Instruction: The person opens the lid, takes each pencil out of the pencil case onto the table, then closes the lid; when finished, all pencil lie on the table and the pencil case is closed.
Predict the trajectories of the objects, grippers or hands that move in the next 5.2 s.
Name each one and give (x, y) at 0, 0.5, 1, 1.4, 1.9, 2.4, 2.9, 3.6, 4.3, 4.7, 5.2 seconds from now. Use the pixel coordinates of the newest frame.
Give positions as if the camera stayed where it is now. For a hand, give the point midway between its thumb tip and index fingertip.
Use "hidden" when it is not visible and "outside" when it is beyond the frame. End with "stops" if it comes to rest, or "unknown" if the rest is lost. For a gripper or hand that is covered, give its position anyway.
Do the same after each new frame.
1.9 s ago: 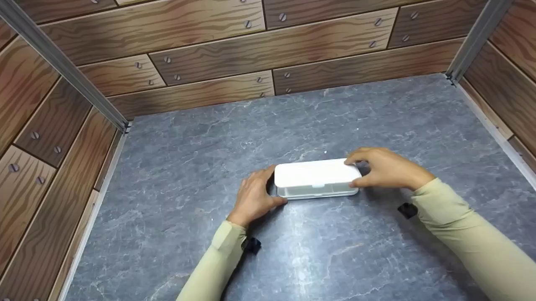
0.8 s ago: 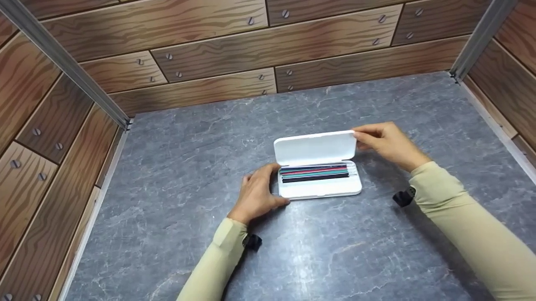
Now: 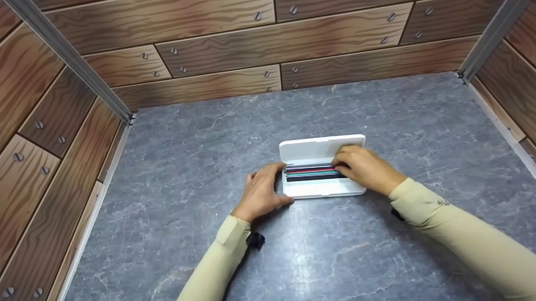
dark blue pencil: (320, 166) (321, 167) (322, 166) (335, 156) (382, 149) (378, 170) stops
right hand: (340, 170) (339, 172) (340, 173) (354, 167) (388, 165) (383, 180) (375, 164) (344, 173) stops

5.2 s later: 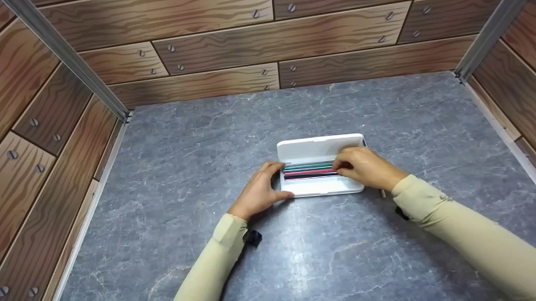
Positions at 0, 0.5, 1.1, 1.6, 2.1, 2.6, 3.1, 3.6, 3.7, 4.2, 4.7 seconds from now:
red pencil: (321, 171) (328, 159) (380, 142) (380, 161) (379, 165) stops
teal pencil: hidden hidden hidden hidden hidden hidden hidden (319, 168) (319, 168) (327, 160) (382, 143)
right hand: (342, 175) (348, 168) (389, 160) (387, 175) (385, 178) (369, 161) (337, 174) (336, 174) (337, 174) (346, 170) (393, 157)

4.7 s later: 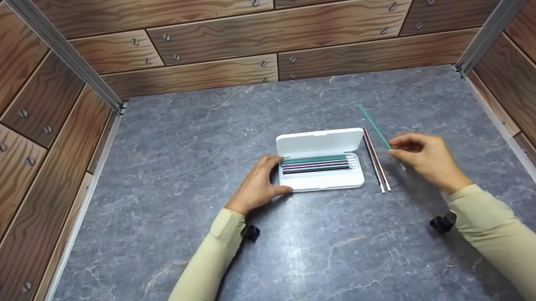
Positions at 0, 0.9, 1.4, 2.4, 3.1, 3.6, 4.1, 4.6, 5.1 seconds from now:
teal pencil: (382, 138) (384, 157) stops
black pencil: (319, 170) (319, 170) (319, 170) (319, 170) (319, 170) (319, 170) (319, 170) (335, 151) (387, 135)
right hand: (392, 152) (390, 168) (360, 158) (338, 167) (339, 171) (339, 173) (340, 173) (354, 161) (395, 154)

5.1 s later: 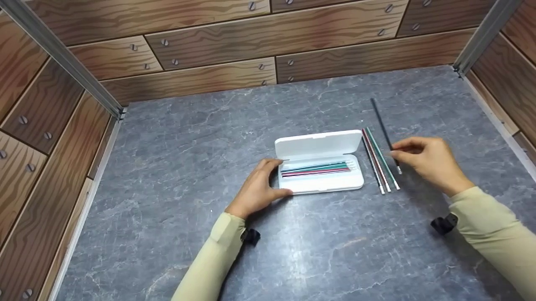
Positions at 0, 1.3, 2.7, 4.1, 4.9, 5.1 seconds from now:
black pencil: (386, 136) (388, 157) stops
teal pencil: (317, 168) (317, 168) (318, 167) (347, 138) (396, 149) (393, 154)
right hand: (395, 155) (394, 166) (342, 168) (361, 155) (402, 166) (402, 169)

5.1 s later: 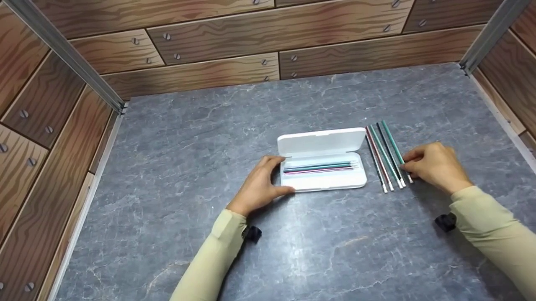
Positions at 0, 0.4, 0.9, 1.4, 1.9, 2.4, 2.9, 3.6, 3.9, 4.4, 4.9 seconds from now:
teal pencil: (320, 165) (320, 165) (320, 165) (320, 165) (319, 166) (320, 165) (363, 142) (404, 140) (401, 150) stops
right hand: (405, 168) (404, 168) (380, 153) (342, 167) (342, 167) (344, 167) (372, 153) (412, 157) (409, 163) (408, 163) (393, 150)

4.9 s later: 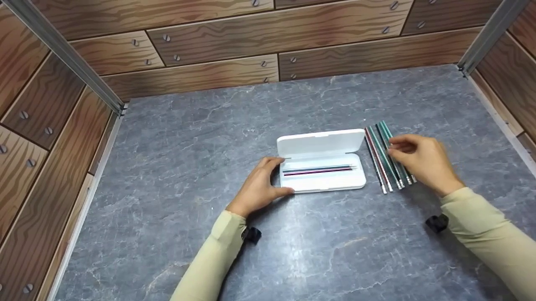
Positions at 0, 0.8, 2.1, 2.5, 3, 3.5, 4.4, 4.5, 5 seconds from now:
teal pencil: (319, 169) (319, 169) (329, 161) (378, 140) (407, 146) (404, 149) stops
right hand: (392, 151) (337, 170) (349, 168) (391, 154) (413, 156) (410, 159) (341, 173) stops

